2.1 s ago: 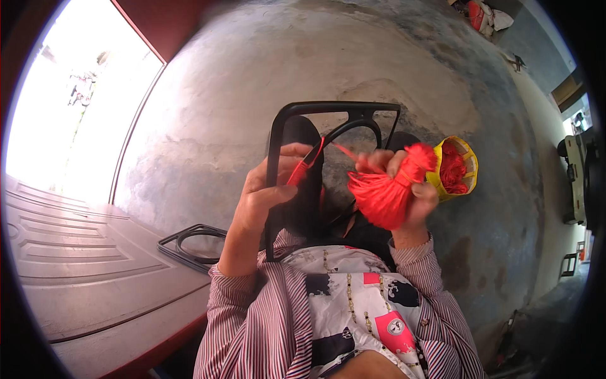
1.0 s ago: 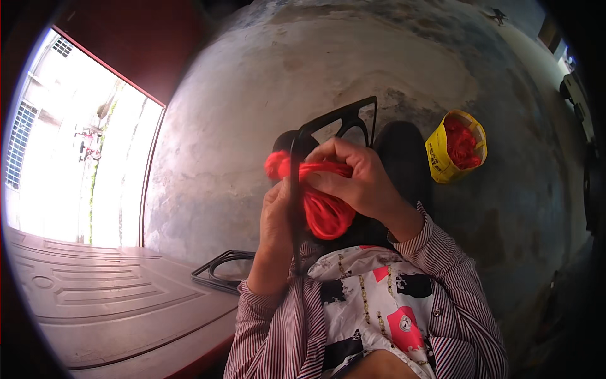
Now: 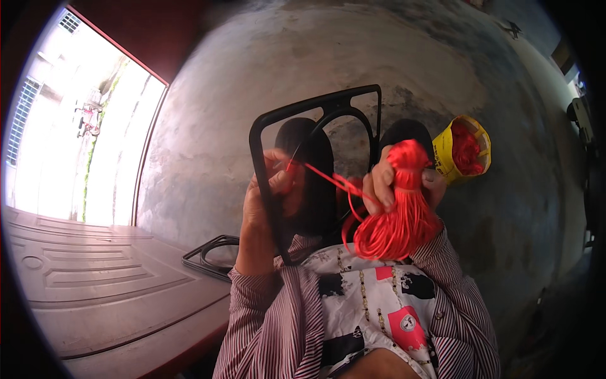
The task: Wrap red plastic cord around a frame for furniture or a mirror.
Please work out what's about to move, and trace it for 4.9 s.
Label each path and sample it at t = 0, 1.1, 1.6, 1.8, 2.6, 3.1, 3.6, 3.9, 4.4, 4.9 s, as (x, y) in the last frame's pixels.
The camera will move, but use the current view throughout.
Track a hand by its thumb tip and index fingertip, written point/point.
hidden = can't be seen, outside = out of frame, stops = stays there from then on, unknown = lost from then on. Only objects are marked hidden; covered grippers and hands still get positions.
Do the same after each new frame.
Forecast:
black plastic frame with inner ring: (317, 166) (358, 187) (325, 166) (322, 166) (357, 185) (346, 169) (336, 170) (319, 166) (329, 162) (360, 187)
bundle of red plastic cord: (400, 207) (350, 204) (402, 193) (400, 192) (345, 212) (366, 172) (371, 186) (387, 204) (345, 197) (346, 207)
left hand: (283, 169)/(287, 152) (317, 175)/(331, 163) (291, 168)/(297, 156) (289, 174)/(295, 153) (311, 169)/(344, 166) (302, 180)/(324, 178) (312, 176)/(316, 163) (290, 176)/(294, 154) (281, 162)/(307, 162) (301, 186)/(322, 162)
right hand: (434, 176)/(390, 180) (360, 154)/(324, 156) (433, 178)/(395, 165) (424, 166)/(387, 162) (358, 162)/(335, 168) (397, 148)/(376, 146) (397, 139)/(361, 147) (419, 158)/(380, 173) (347, 193)/(332, 155) (355, 166)/(328, 167)

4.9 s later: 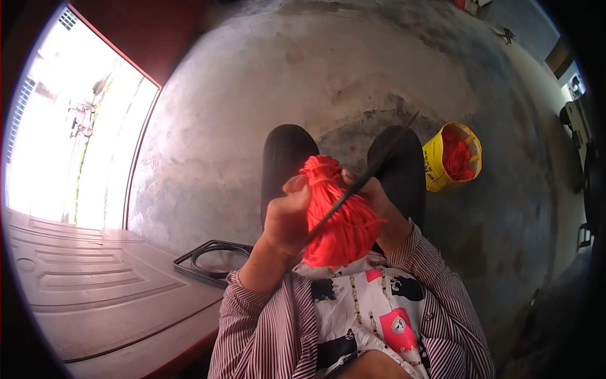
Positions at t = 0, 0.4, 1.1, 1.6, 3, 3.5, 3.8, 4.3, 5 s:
black plastic frame with inner ring: (350, 193) (330, 174) (315, 169) (313, 170) (309, 165) (326, 165) (319, 166) (342, 169) (329, 171)
bundle of red plastic cord: (336, 213) (361, 190) (345, 200) (349, 197) (359, 184) (328, 197) (319, 190) (329, 193) (389, 190)
left hand: (293, 192)/(314, 169) (287, 184)/(314, 174) (283, 155)/(298, 186) (275, 149)/(283, 187) (273, 159)/(293, 163) (275, 162)/(299, 166) (284, 157)/(308, 158) (295, 183)/(320, 172) (302, 176)/(311, 169)
right hand: (346, 173)/(319, 174) (393, 171)/(367, 159) (352, 185)/(328, 179) (352, 174)/(335, 172) (378, 150)/(359, 153) (321, 179)/(323, 145) (320, 194)/(326, 169) (375, 159)/(356, 150) (415, 156)/(389, 155)

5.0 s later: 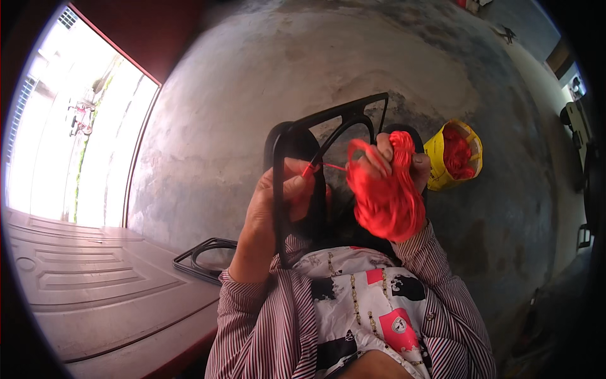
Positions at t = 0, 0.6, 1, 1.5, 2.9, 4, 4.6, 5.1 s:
black plastic frame with inner ring: (328, 171) (312, 171) (334, 172) (339, 174) (354, 183) (309, 167) (363, 200) (318, 172)
bundle of red plastic cord: (388, 189) (358, 169) (326, 186) (346, 164) (348, 183) (352, 182) (352, 210) (407, 189)
left hand: (300, 176)/(310, 168) (281, 164)/(294, 159) (294, 174)/(318, 168) (289, 174)/(321, 178) (313, 176)/(333, 179) (273, 162)/(288, 158) (304, 178)/(332, 166) (285, 173)/(297, 161)
right hand: (415, 155)/(389, 154) (397, 141)/(378, 127) (356, 154)/(340, 158) (379, 152)/(357, 143) (359, 145)/(327, 154) (373, 157)/(353, 146) (361, 162)/(322, 160) (445, 178)/(410, 163)

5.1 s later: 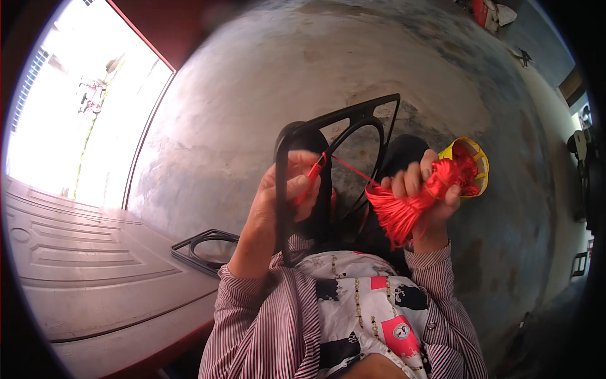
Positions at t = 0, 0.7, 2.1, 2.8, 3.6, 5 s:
black plastic frame with inner ring: (333, 172) (346, 169) (328, 166) (367, 198) (340, 170) (374, 197)
bundle of red plastic cord: (419, 197) (343, 181) (409, 181) (354, 214) (374, 204) (362, 207)
left hand: (301, 169)/(313, 159) (313, 163)/(330, 164) (300, 171)/(305, 157) (329, 187)/(348, 178) (317, 179)/(320, 151) (333, 175)/(359, 174)
right hand: (455, 190)/(423, 173) (354, 169)/(353, 145) (422, 153)/(403, 146) (376, 164)/(340, 164) (428, 183)/(385, 168) (381, 165)/(343, 160)

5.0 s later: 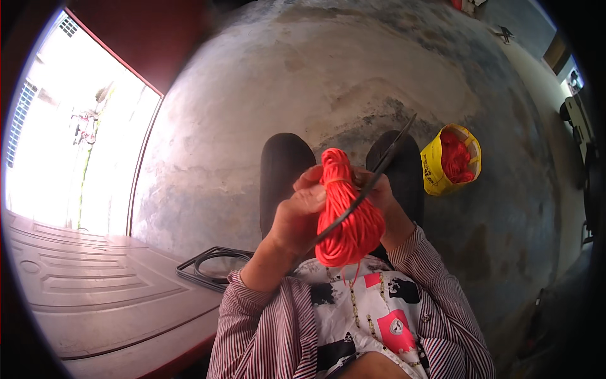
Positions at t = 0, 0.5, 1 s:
black plastic frame with inner ring: (355, 199) (307, 174) (280, 178)
bundle of red plastic cord: (346, 210) (399, 196) (478, 238)
left hand: (313, 183)/(338, 178) (257, 173)/(290, 172) (246, 176)/(251, 163)
right hand: (361, 166)/(323, 166) (423, 165)/(395, 157) (506, 196)/(487, 217)

